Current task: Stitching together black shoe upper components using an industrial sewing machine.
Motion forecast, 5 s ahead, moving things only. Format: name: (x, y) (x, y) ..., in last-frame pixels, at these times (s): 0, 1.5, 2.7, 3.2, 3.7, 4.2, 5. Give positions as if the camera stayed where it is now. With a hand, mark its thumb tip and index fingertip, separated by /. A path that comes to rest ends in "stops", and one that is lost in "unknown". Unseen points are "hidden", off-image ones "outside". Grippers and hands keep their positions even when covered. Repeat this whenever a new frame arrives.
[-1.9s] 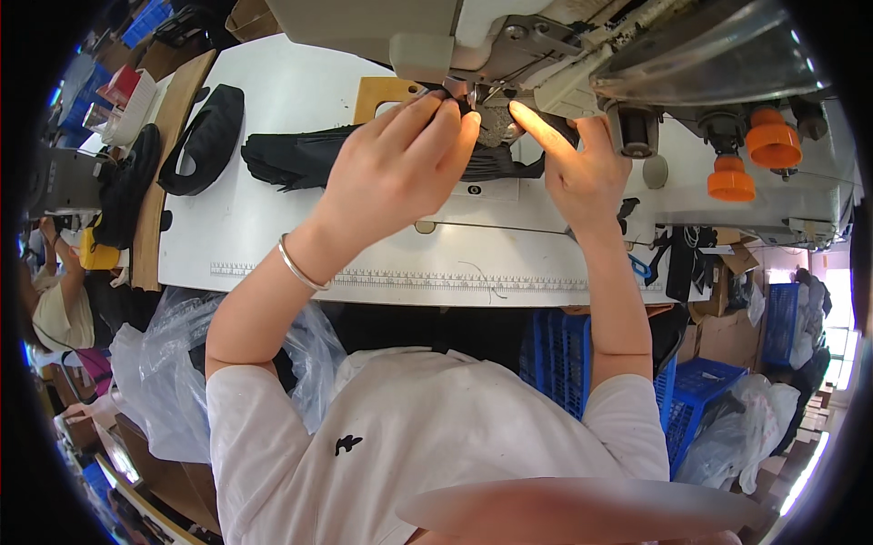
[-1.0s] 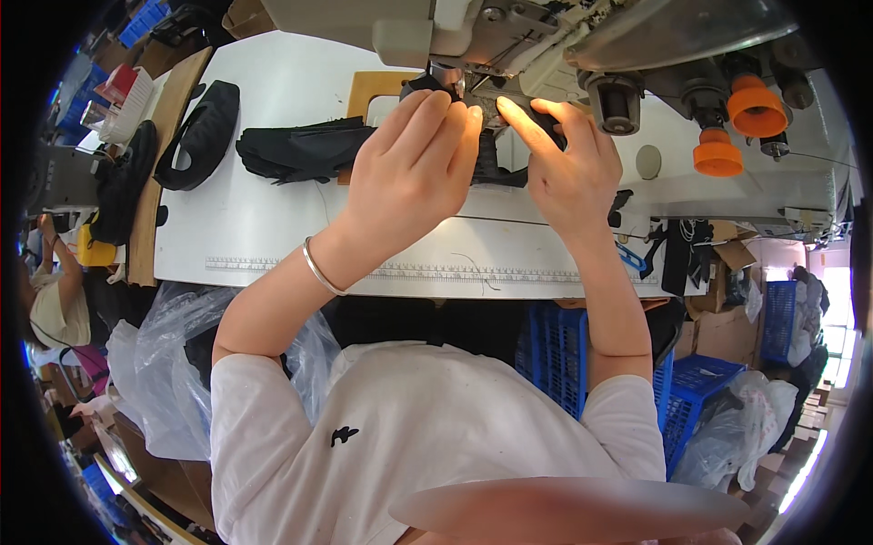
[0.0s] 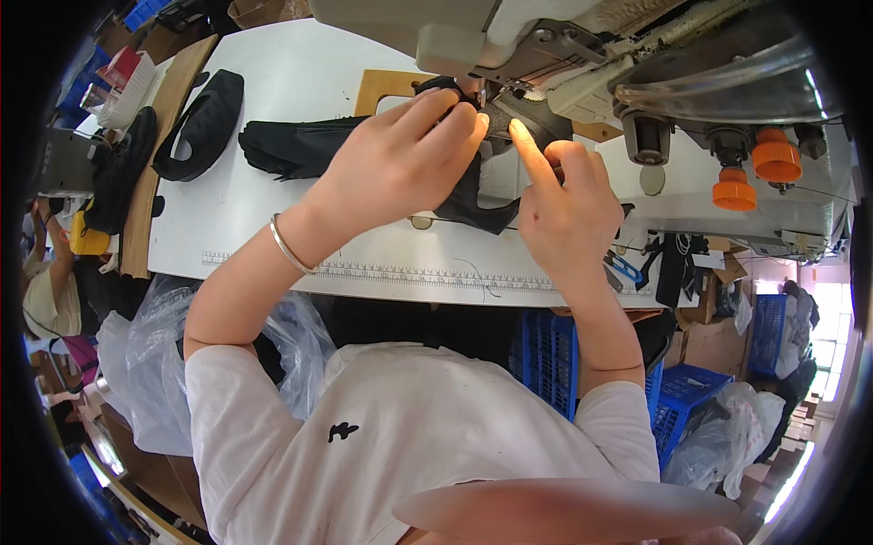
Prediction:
black shoe upper: (475, 150) (443, 173) (454, 130) (468, 133) (468, 137) (469, 138) (454, 132)
left hand: (444, 141)/(472, 119) (426, 108)/(450, 94) (438, 143)/(449, 124) (439, 142)/(450, 129) (437, 137)/(451, 123) (440, 135)/(452, 118) (405, 137)/(443, 111)
right hand: (541, 180)/(510, 133) (523, 175)/(503, 119) (516, 109)/(532, 94) (510, 105)/(527, 89) (511, 109)/(528, 97) (525, 105)/(533, 102) (481, 153)/(485, 126)

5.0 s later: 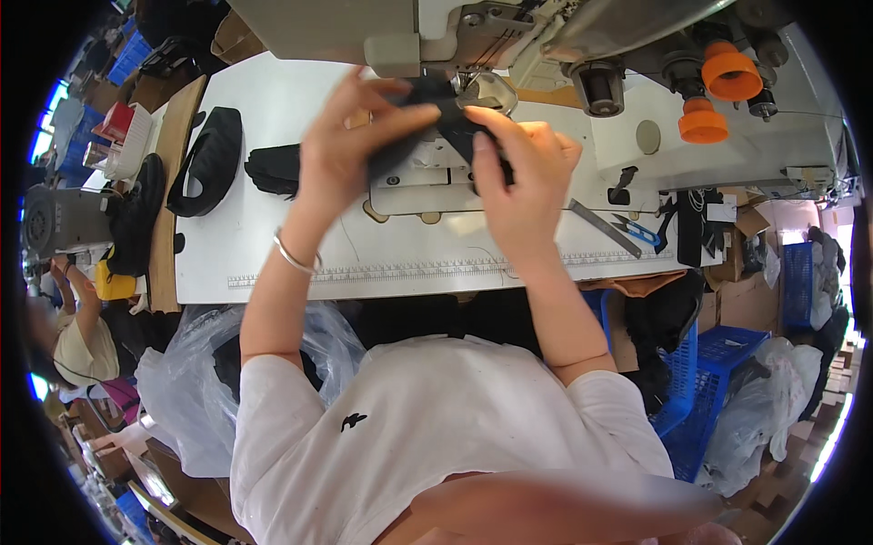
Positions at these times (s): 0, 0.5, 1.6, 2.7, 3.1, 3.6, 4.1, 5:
black shoe upper: (439, 125) (467, 147) (463, 148) (477, 151) (480, 152) (465, 161) (453, 157) (447, 145)
left hand: (396, 139)/(425, 107) (439, 158)/(459, 131) (445, 154)/(469, 126) (457, 156)/(471, 136) (459, 153)/(471, 136) (439, 146)/(457, 126) (432, 149)/(456, 127) (429, 176)/(454, 124)
right hand: (469, 141)/(466, 114) (498, 135)/(485, 105) (501, 148)/(485, 105) (500, 149)/(486, 103) (499, 153)/(490, 101) (481, 154)/(487, 104) (474, 147)/(487, 99) (464, 147)/(488, 96)

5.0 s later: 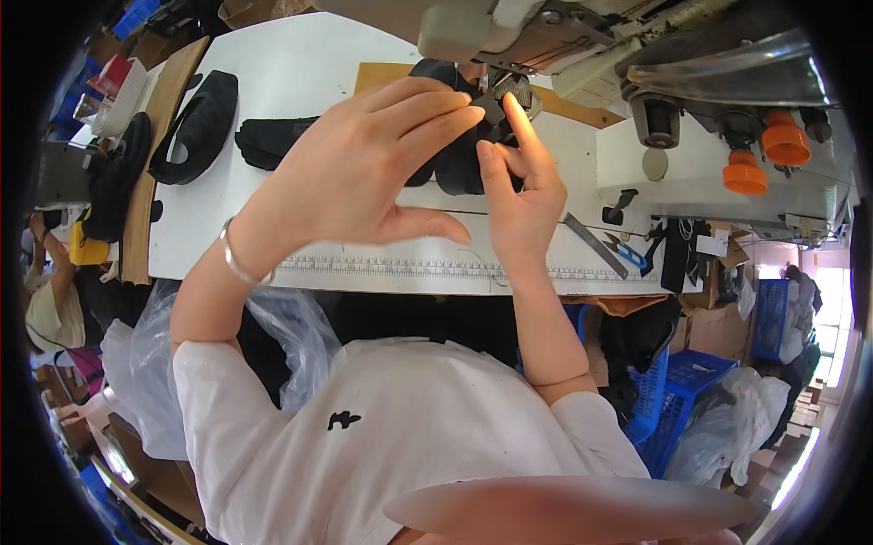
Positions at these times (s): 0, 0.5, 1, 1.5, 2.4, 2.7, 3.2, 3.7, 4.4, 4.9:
black shoe upper: (461, 143) (459, 102) (464, 101) (465, 105) (470, 131) (472, 129) (456, 152) (448, 151) (450, 149) (457, 154)
left hand: (440, 173)/(477, 122) (459, 136)/(469, 113) (457, 139)/(471, 116) (452, 132)/(481, 107) (469, 145)/(480, 119) (461, 142)/(478, 118) (453, 126)/(469, 104) (461, 120)/(466, 101) (457, 112)/(458, 97) (456, 111)/(459, 99)
right hand: (477, 147)/(509, 99) (470, 146)/(505, 96) (473, 145)/(509, 96) (468, 148)/(510, 94) (506, 151)/(508, 95) (508, 149)/(507, 97) (496, 153)/(504, 95) (502, 143)/(506, 89) stops

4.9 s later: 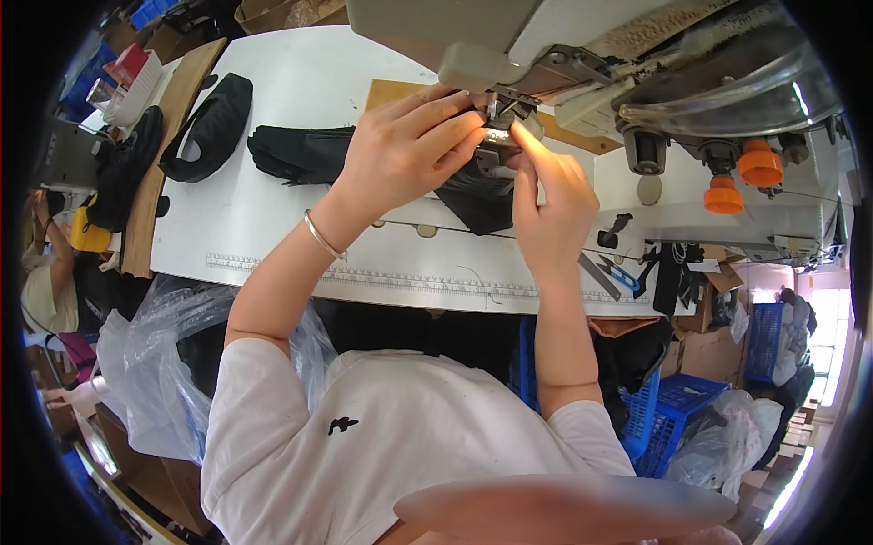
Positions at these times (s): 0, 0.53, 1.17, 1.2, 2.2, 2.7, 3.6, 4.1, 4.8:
black shoe upper: (464, 174) (462, 155) (479, 164) (479, 165) (482, 167) (480, 162) (500, 147) (503, 145) (502, 139)
left hand: (466, 133)/(469, 122) (418, 127)/(462, 105) (444, 153)/(469, 125) (443, 153)/(468, 126) (444, 146)/(469, 123) (435, 137)/(471, 118) (494, 187)/(497, 160) (501, 184)/(502, 157) (512, 180)/(508, 148)
right hand: (512, 165)/(510, 125) (485, 166)/(487, 134) (509, 165)/(497, 138) (508, 165)/(497, 138) (514, 161)/(501, 130) (509, 154)/(500, 130) (534, 150)/(538, 134) (530, 148)/(542, 126) (549, 147)/(555, 119)

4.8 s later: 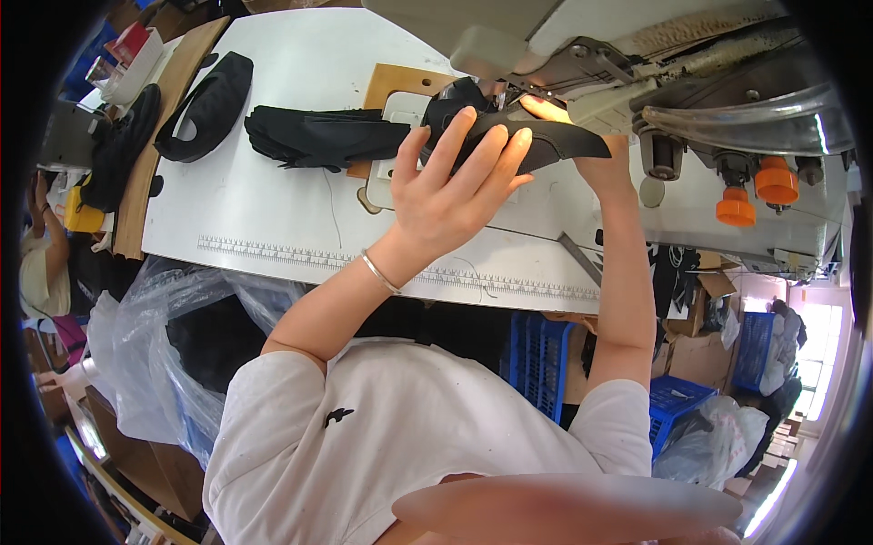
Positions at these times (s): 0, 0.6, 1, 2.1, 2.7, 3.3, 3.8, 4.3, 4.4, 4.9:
black shoe upper: (505, 131) (508, 126) (509, 125) (504, 138) (507, 149) (504, 161) (494, 160) (496, 168) stops
left hand: (513, 173)/(511, 140) (522, 171)/(511, 135) (517, 168)/(510, 132) (486, 160)/(497, 130) (478, 159)/(494, 129) (475, 151)/(492, 130) (459, 141)/(486, 124) (466, 130)/(486, 121) (465, 127)/(487, 117) (457, 138)/(480, 127)
right hand: (551, 141)/(558, 114) (560, 146)/(565, 116) (565, 140)/(570, 116) (548, 177)/(532, 129) (520, 202)/(517, 136) (511, 184)/(514, 128) (495, 212)/(507, 163) (499, 214)/(508, 177) (499, 211)/(507, 174) (502, 203)/(509, 169)

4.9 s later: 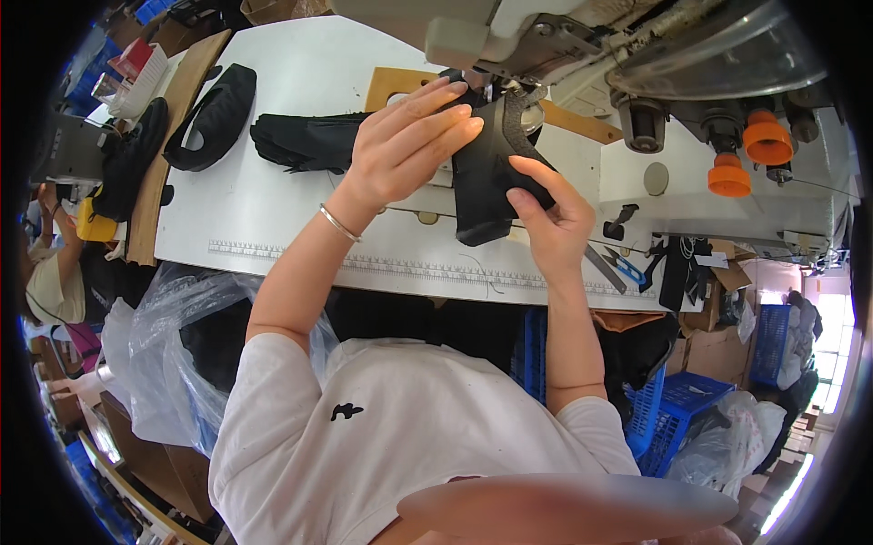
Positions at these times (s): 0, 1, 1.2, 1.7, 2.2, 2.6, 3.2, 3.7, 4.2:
black shoe upper: (488, 161) (492, 159) (492, 157) (498, 149) (500, 114) (500, 109) (497, 97) (485, 86) (313, 56)
left hand: (454, 133)/(474, 120) (452, 135)/(470, 118) (450, 133)/(466, 116) (445, 119)/(462, 104) (444, 110)/(460, 93) (448, 109)/(464, 103) (452, 119)/(470, 106) (421, 128)/(426, 104) (295, 76)/(302, 46)
right hand: (502, 195)/(507, 161) (514, 169)/(514, 135) (515, 160)/(516, 129) (518, 141)/(516, 112) (478, 172)/(495, 122) (523, 168)/(506, 121) (545, 136)/(515, 94) (554, 130)/(523, 94) (525, 154)/(525, 154)

